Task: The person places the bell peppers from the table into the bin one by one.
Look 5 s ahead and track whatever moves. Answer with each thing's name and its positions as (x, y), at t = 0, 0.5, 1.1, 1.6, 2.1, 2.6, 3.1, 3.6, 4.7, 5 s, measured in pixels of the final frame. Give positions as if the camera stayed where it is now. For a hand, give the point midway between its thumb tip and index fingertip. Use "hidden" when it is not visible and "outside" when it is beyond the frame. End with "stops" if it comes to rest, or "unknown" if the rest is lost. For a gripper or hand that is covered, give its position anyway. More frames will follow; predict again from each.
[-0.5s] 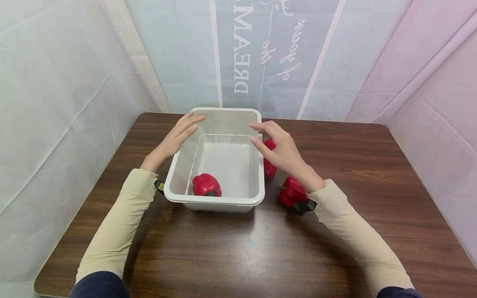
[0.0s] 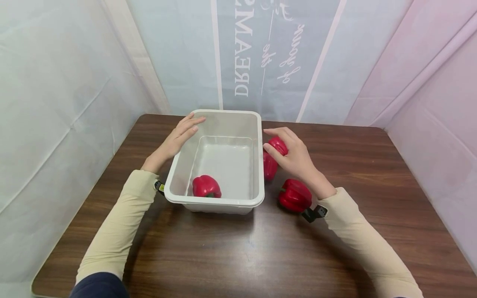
red bell pepper: (295, 195) (295, 195) (295, 195) (295, 195) (295, 195) (295, 195) (294, 197) (295, 197) (296, 190) (294, 184)
right hand: (269, 139) (278, 151) (280, 162) (280, 170) (281, 178) (282, 187) (286, 195) (287, 195) (287, 188) (287, 180)

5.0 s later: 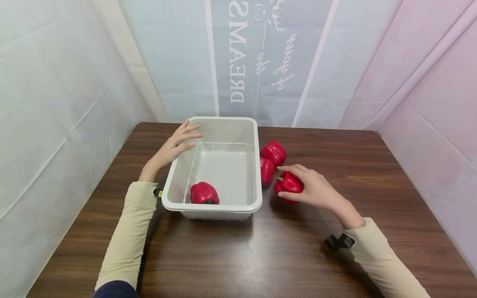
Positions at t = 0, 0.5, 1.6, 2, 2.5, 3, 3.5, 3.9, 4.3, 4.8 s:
red bell pepper: (289, 187) (290, 176) (285, 162) (282, 159) (278, 153) (271, 151) (262, 147) (257, 145) (254, 143) (249, 142)
right hand: (283, 184) (284, 173) (278, 158) (276, 155) (272, 149) (266, 145) (257, 143) (252, 141) (248, 138) (243, 138)

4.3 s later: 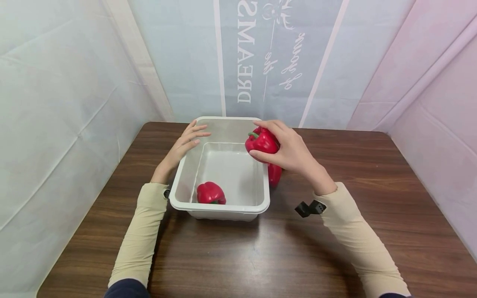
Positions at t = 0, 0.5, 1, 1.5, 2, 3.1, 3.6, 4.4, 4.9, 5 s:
red bell pepper: (262, 143) (257, 142) (256, 142) (254, 142) (247, 148) (229, 170) stops

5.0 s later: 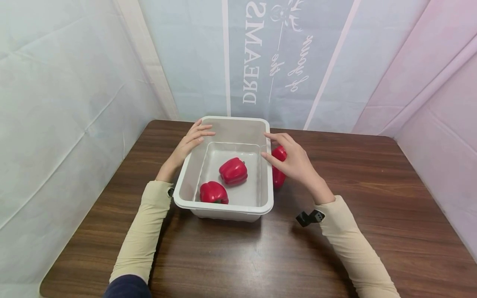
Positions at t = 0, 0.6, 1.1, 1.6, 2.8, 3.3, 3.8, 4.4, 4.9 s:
right hand: (268, 146) (271, 146) (273, 147) (275, 148) (276, 155) (275, 158) (274, 163) (273, 167) (272, 170)

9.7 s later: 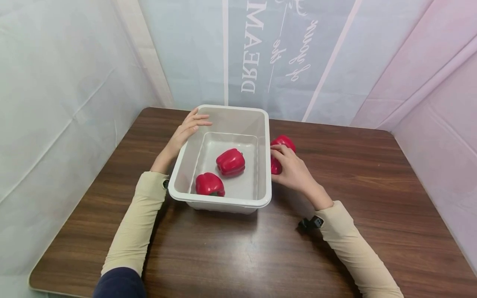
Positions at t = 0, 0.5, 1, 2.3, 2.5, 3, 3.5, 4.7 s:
red bell pepper: (277, 163) (280, 157) (282, 153) (286, 150) (286, 150) (286, 151) (285, 150) (288, 147)
right hand: (269, 165) (275, 158) (279, 153) (283, 148) unknown

